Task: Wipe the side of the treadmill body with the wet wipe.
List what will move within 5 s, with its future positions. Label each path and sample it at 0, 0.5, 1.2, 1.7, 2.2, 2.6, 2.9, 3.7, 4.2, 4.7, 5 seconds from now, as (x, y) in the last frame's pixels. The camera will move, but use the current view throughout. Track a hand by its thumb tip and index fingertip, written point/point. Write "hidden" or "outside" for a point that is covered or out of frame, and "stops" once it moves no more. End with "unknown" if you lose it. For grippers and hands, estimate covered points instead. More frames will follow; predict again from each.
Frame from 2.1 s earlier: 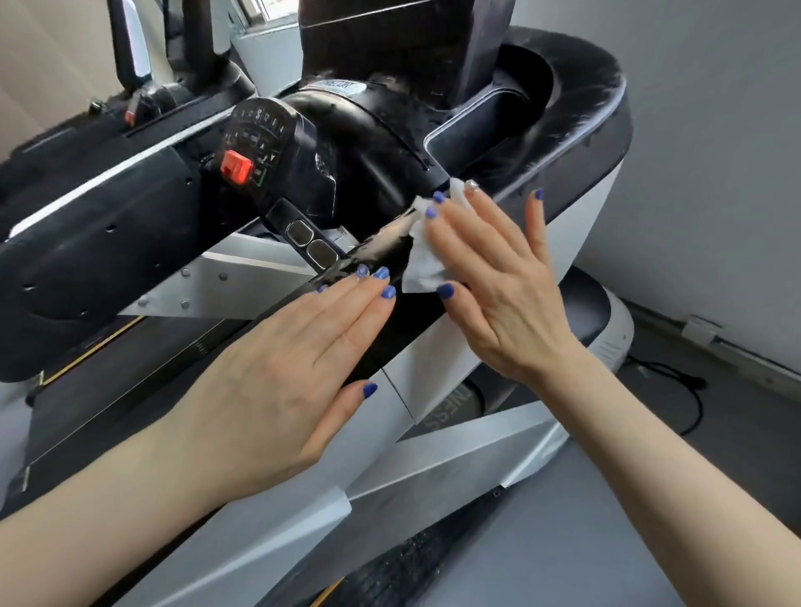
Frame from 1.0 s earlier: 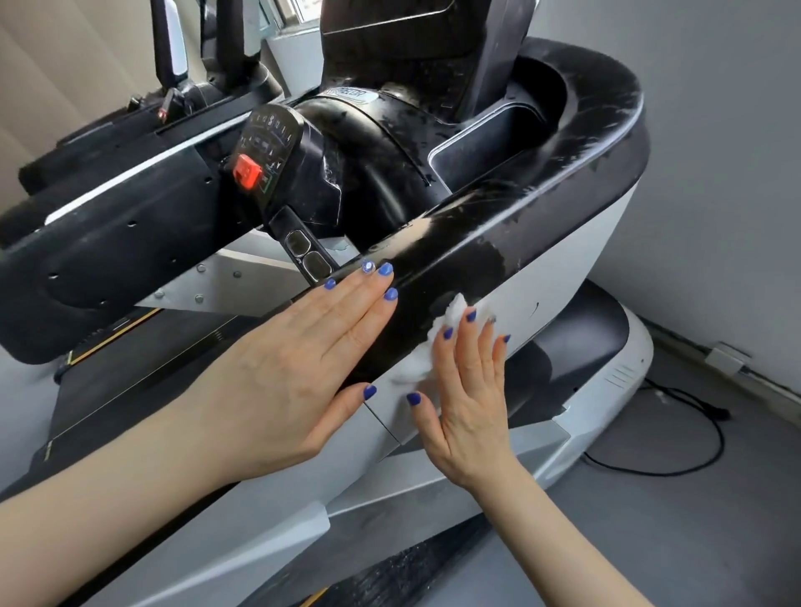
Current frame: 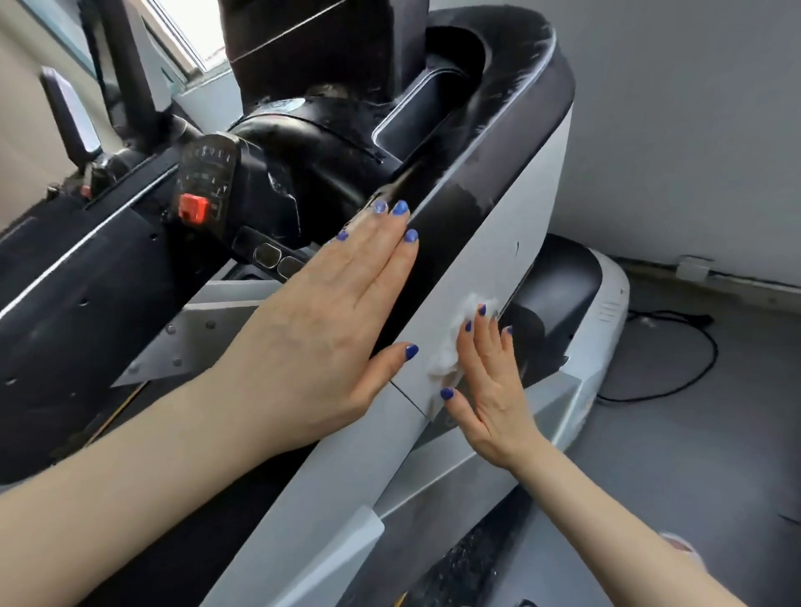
white wet wipe: (462, 335) (476, 335) (484, 321) (486, 291) (459, 246) (489, 270) (483, 288) (505, 274) (512, 282) (512, 216) (489, 182)
left hand: (408, 332)/(398, 230) (424, 326)/(417, 229) (453, 303)/(421, 220) (445, 296)/(415, 220) (439, 286)/(404, 213) (437, 283)/(404, 211) (461, 270)/(436, 199) (461, 270)/(439, 197) (464, 272)/(444, 201) (458, 250)/(441, 180) (443, 245)/(426, 176)
right hand: (447, 371)/(470, 312) (468, 371)/(475, 316) (484, 344)/(481, 299) (481, 316)/(485, 266) (470, 265)/(443, 208) (489, 292)/(488, 238) (484, 316)/(484, 260) (503, 292)/(506, 243) (502, 306)/(517, 254) (498, 247)/(510, 180) (496, 212)/(476, 153)

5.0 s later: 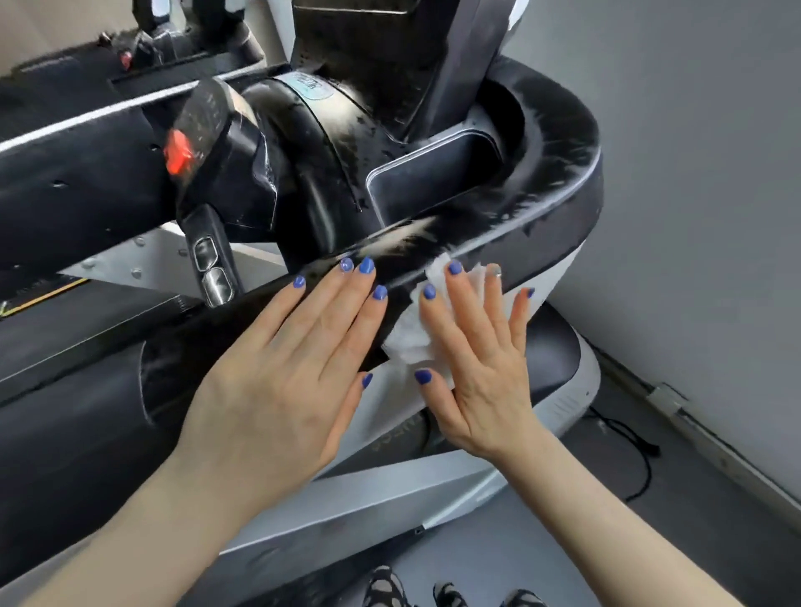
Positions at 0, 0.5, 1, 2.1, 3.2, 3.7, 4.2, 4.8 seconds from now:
white wet wipe: (432, 310) (441, 304) (467, 298) (559, 207) (480, 365) (489, 341) (505, 316) (582, 208)
left hand: (352, 356)/(364, 277) (353, 356)/(365, 280) (392, 330)/(399, 259) (447, 308)/(457, 243) (461, 328)/(490, 270) (459, 319)/(487, 264) (456, 316)/(482, 262) (482, 276)/(499, 217)
right hand: (424, 345)/(432, 272) (439, 338)/(445, 266) (462, 339)/(462, 263) (542, 241)/(562, 182) (487, 369)/(471, 350) (497, 348)/(476, 335) (518, 320)/(498, 293) (591, 235)/(567, 177)

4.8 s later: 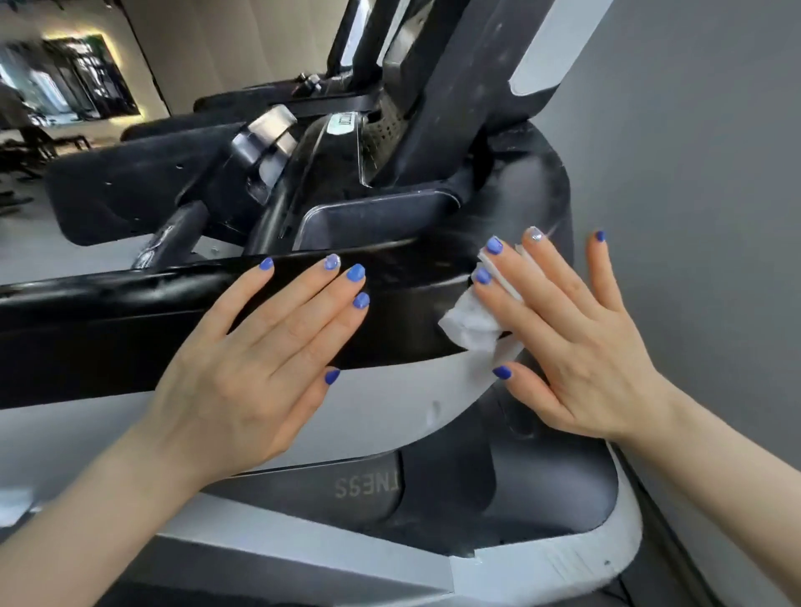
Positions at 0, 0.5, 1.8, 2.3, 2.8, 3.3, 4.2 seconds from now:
white wet wipe: (486, 307) (496, 305) (460, 376) (482, 392) (493, 384) (517, 355) (534, 271)
left hand: (319, 343)/(350, 281) (370, 328)/(396, 262) (407, 364)/(377, 290) (412, 378)/(375, 310) (433, 387)/(405, 320) (458, 387)/(463, 314) (464, 338)/(470, 265)
right hand: (490, 345)/(475, 262) (502, 354)/(477, 279) (507, 375)/(460, 381) (517, 382)/(474, 396) (527, 364)/(494, 390) (536, 349)/(520, 342) (522, 321)/(530, 247)

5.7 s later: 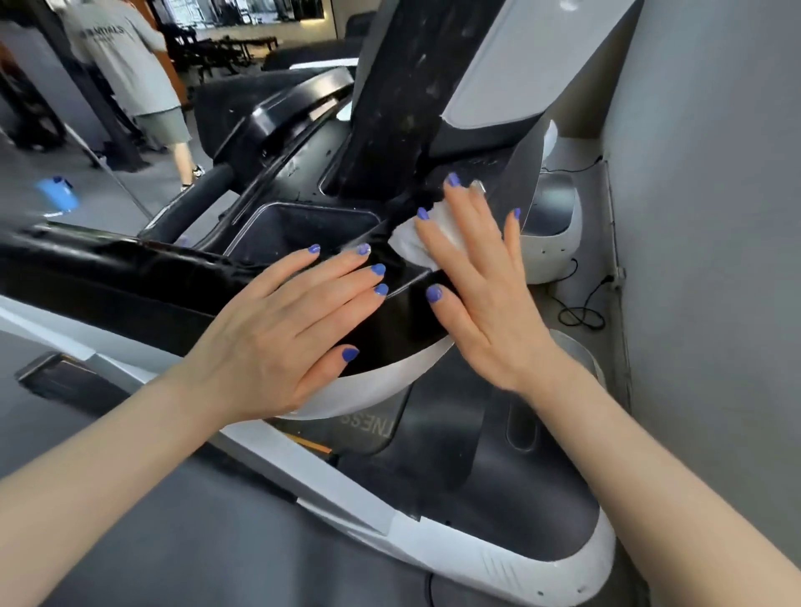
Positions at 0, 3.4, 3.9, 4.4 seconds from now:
white wet wipe: (431, 235) (446, 59) (433, 15) outside
right hand: (434, 269)/(426, 212) (468, 90)/(418, 30) (466, 51)/outside outside

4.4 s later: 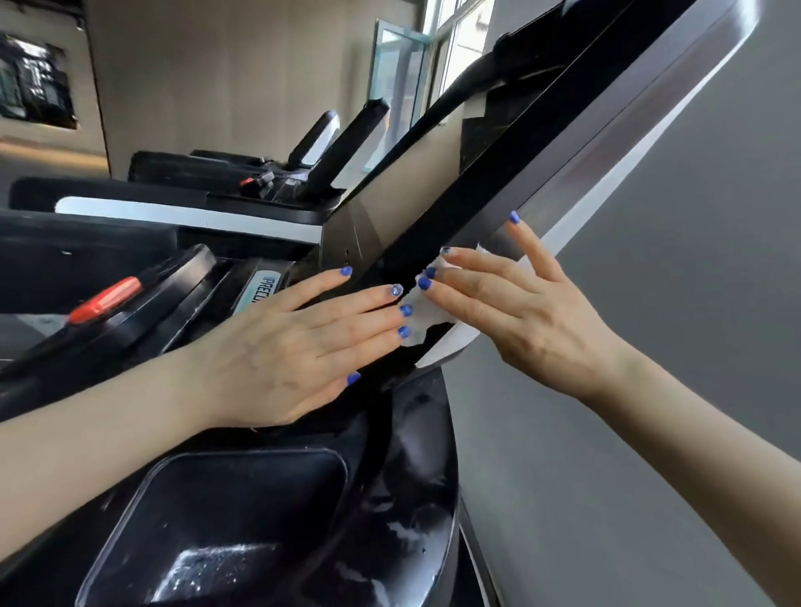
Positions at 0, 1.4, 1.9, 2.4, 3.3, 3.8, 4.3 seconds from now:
white wet wipe: (438, 297) (470, 251) (477, 228) (517, 185) (493, 266) (463, 318) (518, 260)
right hand: (493, 275)/(437, 264) (451, 296)/(443, 229) (476, 283)/(461, 216) (515, 258)/(502, 185) (502, 307)/(488, 272) (468, 337)/(448, 318) (504, 297)/(495, 256)

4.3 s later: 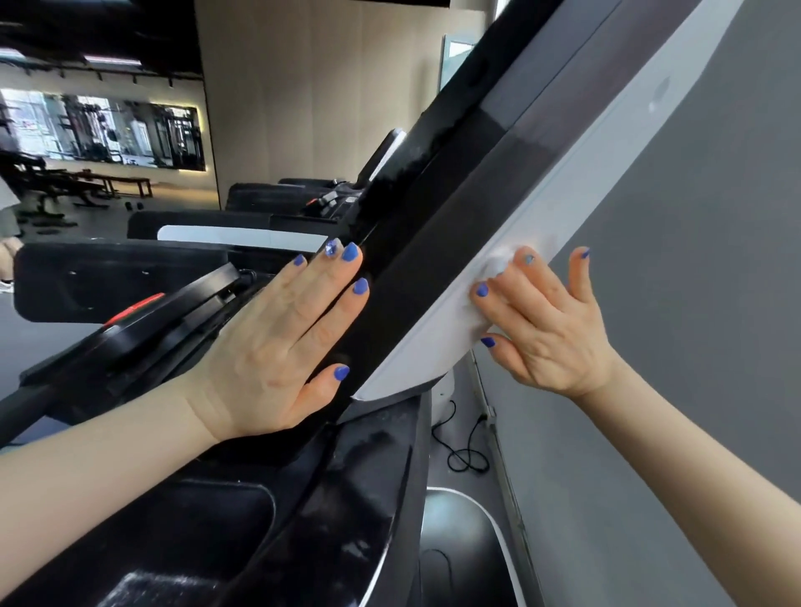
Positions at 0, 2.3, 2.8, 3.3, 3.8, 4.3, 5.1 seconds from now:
white wet wipe: (496, 268) hidden (498, 67) (539, 14) (569, 81) (595, 57) (561, 64)
left hand: (333, 354)/(358, 279) (390, 274)/(397, 178) (402, 262)/(413, 164) (400, 259)/(417, 161) (411, 238)/(439, 147) (416, 212)/(442, 116) (416, 224)/(441, 130)
right hand: (482, 315)/(462, 264) (433, 68)/(472, 38) (469, 186)/(486, 75) (514, 123)/outside (623, 79)/(575, 1) (641, 26)/outside (510, 140)/outside

